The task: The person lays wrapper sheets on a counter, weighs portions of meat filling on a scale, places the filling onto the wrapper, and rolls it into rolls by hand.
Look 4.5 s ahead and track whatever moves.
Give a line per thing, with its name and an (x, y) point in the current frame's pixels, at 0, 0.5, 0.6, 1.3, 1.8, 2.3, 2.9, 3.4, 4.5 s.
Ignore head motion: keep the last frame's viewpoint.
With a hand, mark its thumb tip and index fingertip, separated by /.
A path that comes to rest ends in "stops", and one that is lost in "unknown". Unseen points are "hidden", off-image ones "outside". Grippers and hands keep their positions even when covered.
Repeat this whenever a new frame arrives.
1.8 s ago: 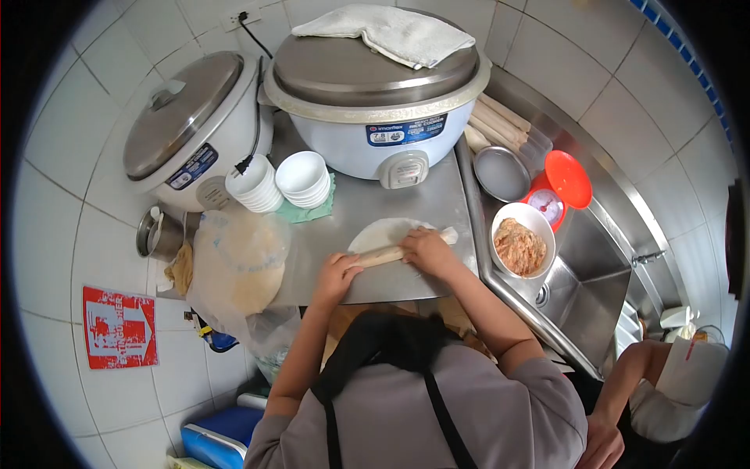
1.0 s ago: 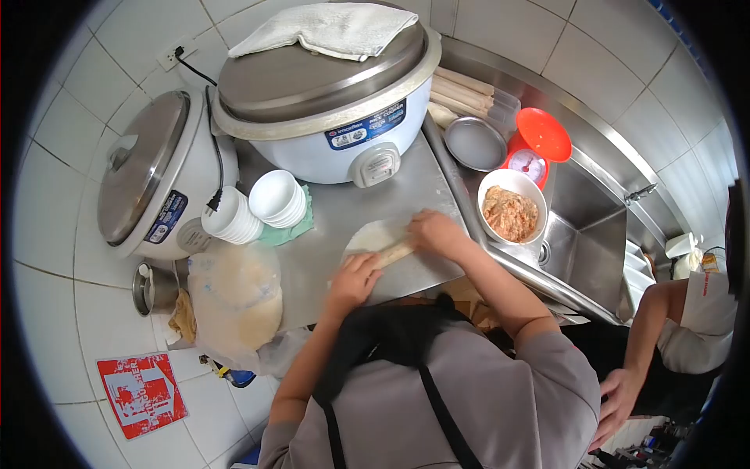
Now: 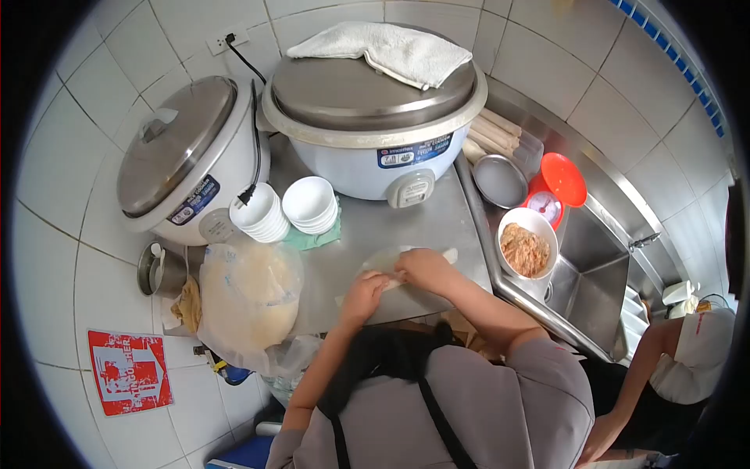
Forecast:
filled spring roll: (394, 279) (395, 272) (395, 270) (390, 252) (400, 246) (408, 252) (418, 267) (381, 255) (246, 418)
left hand: (385, 288)/(390, 281) (391, 280)/(391, 270) (391, 278)/(389, 267) (392, 265)/(387, 249) (408, 250)/(405, 234) (417, 243)/(408, 230) (415, 240)/(406, 234) (381, 239)/(372, 223) (264, 406)/(238, 394)
right hand: (403, 277)/(405, 274) (407, 273)/(405, 267) (405, 271)/(402, 264) (403, 253)/(397, 241) (425, 246)/(420, 234) (427, 257)/(421, 219) (428, 259)/(432, 248) (403, 267)/(402, 251) (260, 432)/(237, 428)

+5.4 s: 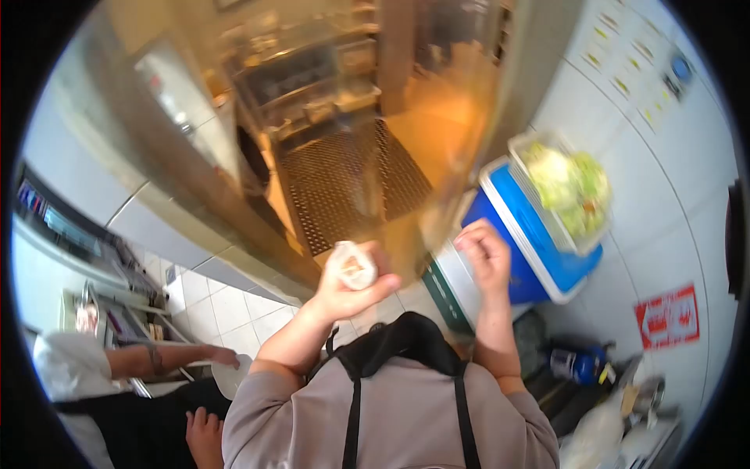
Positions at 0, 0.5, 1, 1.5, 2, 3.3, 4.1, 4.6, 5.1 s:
filled spring roll: (355, 267) (156, 272) (96, 278) (92, 261) (96, 211) (81, 195) (76, 190) (73, 196) (70, 200)
left hand: (396, 281)/(376, 283) (134, 252)/(133, 256) (86, 262)/(87, 268) (88, 244)/(91, 251) (92, 204)/(93, 208) (85, 194)/(84, 195) (78, 187)/(77, 187) (76, 193)/(75, 194) (69, 200)/(68, 200)
right hand: (461, 242)/(461, 245) (280, 262)/(277, 261) (147, 284)/(141, 283) (123, 254)/(119, 248) (140, 188)/(140, 183) (80, 196)/(79, 194) (76, 185)/(75, 186) (73, 192)/(72, 193) (67, 199)/(66, 200)

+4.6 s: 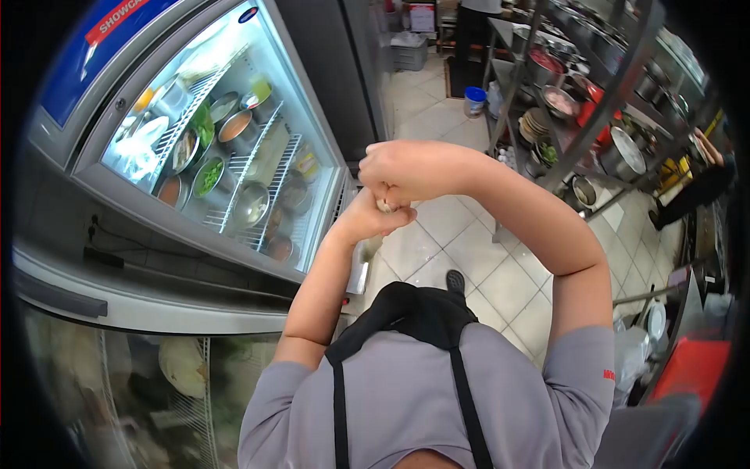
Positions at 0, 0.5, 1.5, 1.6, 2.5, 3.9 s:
filled spring roll: (381, 217) (349, 167) (357, 186) (360, 189) (331, 216) (267, 406)
left hand: (407, 217)/(401, 213) (349, 138)/(344, 138) (340, 161)/(299, 156) (341, 165)/(298, 160) (304, 242)/(328, 219) (273, 384)/(269, 383)
right hand: (400, 199)/(394, 193) (340, 135)/(331, 134) (340, 161)/(328, 166) (344, 167)/(332, 171) (323, 176)/(315, 178) (275, 401)/(262, 403)

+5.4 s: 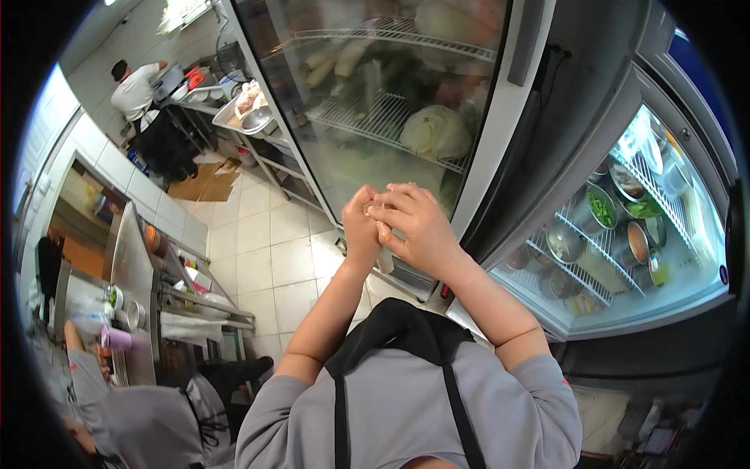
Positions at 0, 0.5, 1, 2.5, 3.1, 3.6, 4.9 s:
filled spring roll: (380, 238) (403, 257) (398, 280) (319, 255) (286, 253) (238, 245) (217, 240)
left hand: (390, 204)/(380, 210) (411, 231)/(405, 239) (400, 237)/(391, 247) (307, 244)/(312, 232) (253, 249)/(279, 224) (231, 248)/(251, 234) (192, 226)/(198, 221)
right hand: (385, 229)/(376, 214) (399, 256)/(410, 245) (392, 277)/(397, 252) (353, 278)/(354, 277) (316, 252)/(304, 281) (253, 281)/(242, 255) (245, 250)/(244, 249)

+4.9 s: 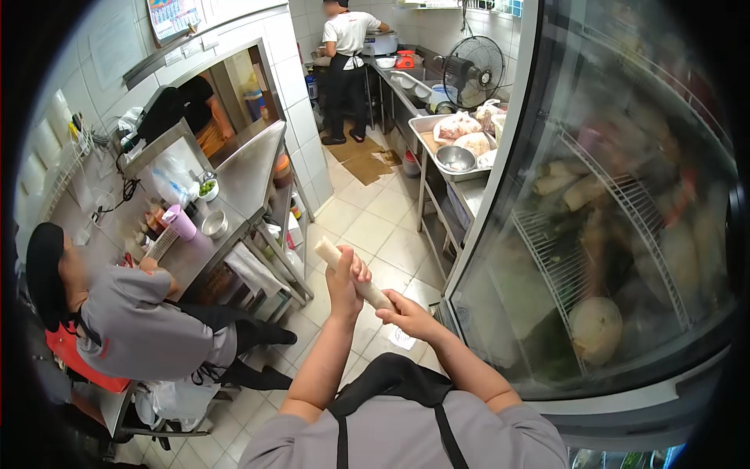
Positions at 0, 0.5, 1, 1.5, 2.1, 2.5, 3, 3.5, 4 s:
filled spring roll: (357, 279) (351, 284) (334, 253) (302, 153) (327, 87) (330, 77) (347, 58) (354, 50) (392, 46)
left hand: (344, 248)/(352, 246) (336, 266)/(354, 274) (329, 235)/(339, 235) (292, 137)/(299, 142) (328, 74)/(328, 79) (320, 64)/(321, 67) (343, 46)/(344, 50) (338, 42)/(340, 44) (337, 51)/(338, 52)
right hand: (377, 310)/(374, 300) (377, 315)/(369, 307) (365, 284)/(351, 283) (324, 172)/(322, 166) (338, 96)/(331, 99) (337, 82)/(332, 87) (346, 64)/(347, 65) (354, 49)/(353, 50) (390, 48)/(394, 48)

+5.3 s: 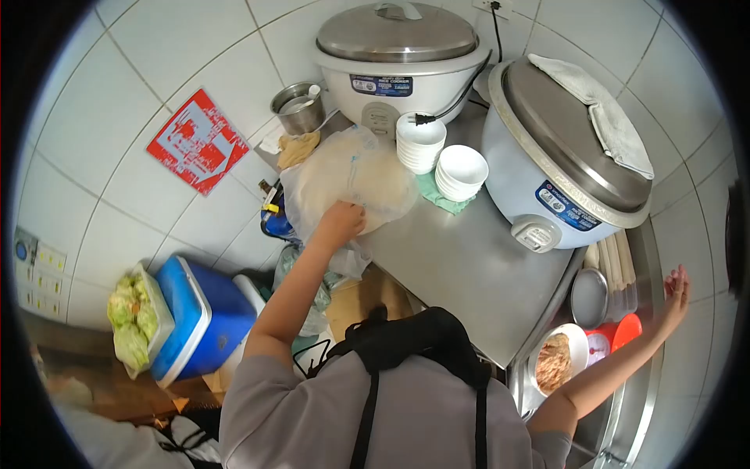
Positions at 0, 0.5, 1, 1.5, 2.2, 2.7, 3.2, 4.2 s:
round wrapper sheet: hidden (358, 219) (357, 208) (355, 196) (335, 202) (467, 271) (489, 284) (506, 295)
left hand: (363, 226)/(359, 215) (362, 214)/(361, 208) (354, 201)/(354, 200) (351, 181)/(355, 182) (311, 132)/(318, 144) (481, 214)/(479, 211) (449, 265)/(450, 260) (491, 282)/(497, 275)
right hand: (679, 275)/(676, 267) (376, 226)/(374, 218) (377, 195)/(374, 186) (383, 198)/(383, 196) (410, 238)/(404, 198) (515, 291)/(522, 283) (524, 296)/(528, 290) (548, 350)/(560, 352)

